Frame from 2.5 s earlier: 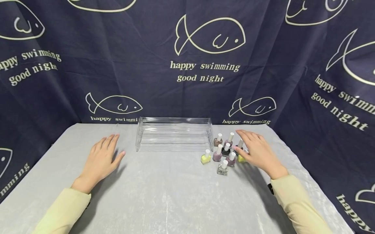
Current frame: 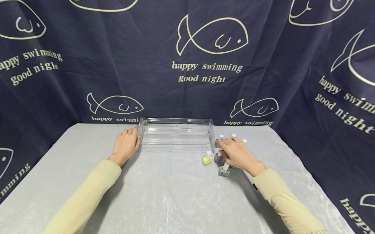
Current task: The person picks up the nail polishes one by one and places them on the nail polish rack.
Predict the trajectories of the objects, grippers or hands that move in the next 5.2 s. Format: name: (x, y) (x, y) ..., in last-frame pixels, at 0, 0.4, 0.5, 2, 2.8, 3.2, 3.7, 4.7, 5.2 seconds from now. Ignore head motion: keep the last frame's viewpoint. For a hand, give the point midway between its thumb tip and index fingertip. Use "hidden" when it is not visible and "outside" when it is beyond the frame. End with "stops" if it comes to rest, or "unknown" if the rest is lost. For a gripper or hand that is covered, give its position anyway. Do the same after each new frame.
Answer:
mauve nail polish bottle with white cap: (219, 156) (219, 156) (219, 156) (214, 141) (205, 132) (198, 130) (189, 127) (175, 124) (168, 121)
right hand: (223, 149) (224, 149) (224, 149) (222, 134) (212, 126) (204, 122) (194, 120) (178, 116) (172, 115)

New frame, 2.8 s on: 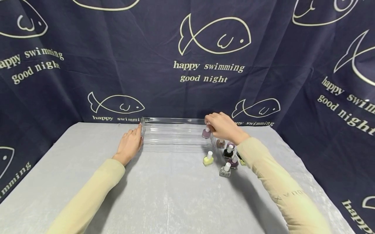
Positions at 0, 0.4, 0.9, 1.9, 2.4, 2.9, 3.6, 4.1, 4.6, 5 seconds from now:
mauve nail polish bottle with white cap: (206, 133) (199, 130) (190, 127) (176, 124) (170, 121) (166, 119) (161, 118) (160, 120) stops
right hand: (214, 126) (206, 122) (195, 120) (179, 116) (173, 114) (169, 112) (164, 113) (163, 116) (161, 117) (159, 117)

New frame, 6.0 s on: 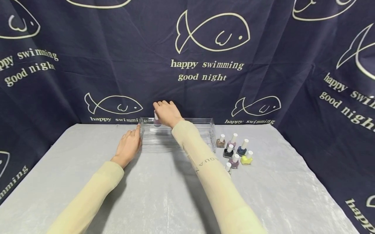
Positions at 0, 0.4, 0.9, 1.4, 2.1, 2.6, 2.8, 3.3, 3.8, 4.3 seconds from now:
right hand: (159, 110) (162, 109) (168, 112) (173, 116) (184, 123) (189, 130) (192, 133) (201, 139) (205, 145) (209, 152)

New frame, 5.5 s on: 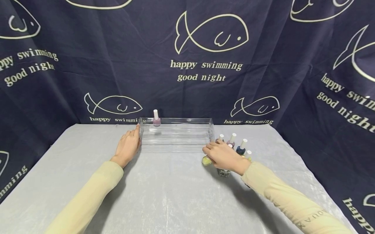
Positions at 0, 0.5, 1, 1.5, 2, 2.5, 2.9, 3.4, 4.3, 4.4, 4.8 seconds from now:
yellow nail polish bottle with white cap: (207, 160) (207, 159) (206, 157) (204, 153) (202, 147) (199, 141) (198, 136) (195, 130) (189, 121) (189, 121) (185, 119)
right hand: (214, 157) (213, 155) (210, 153) (209, 149) (206, 142) (202, 136) (202, 131) (199, 125) (196, 117) (195, 117) (190, 115)

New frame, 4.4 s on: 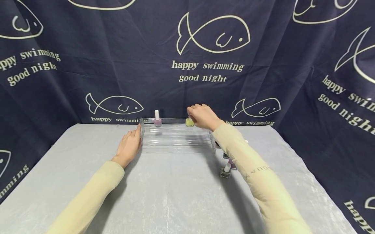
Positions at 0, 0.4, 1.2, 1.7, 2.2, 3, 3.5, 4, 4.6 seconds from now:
yellow nail polish bottle with white cap: (190, 122) (186, 120) (181, 120) stops
right hand: (196, 117) (191, 116) (186, 115) (185, 118) (183, 118) (182, 117) (182, 115) (184, 113) (186, 116)

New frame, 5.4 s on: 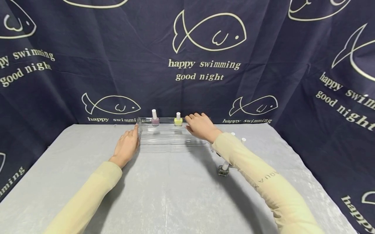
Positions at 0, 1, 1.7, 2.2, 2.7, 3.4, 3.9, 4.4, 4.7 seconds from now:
right hand: (191, 125) (201, 136) (208, 143) (214, 148) (218, 154) (222, 163) (226, 165) (228, 168) (228, 169)

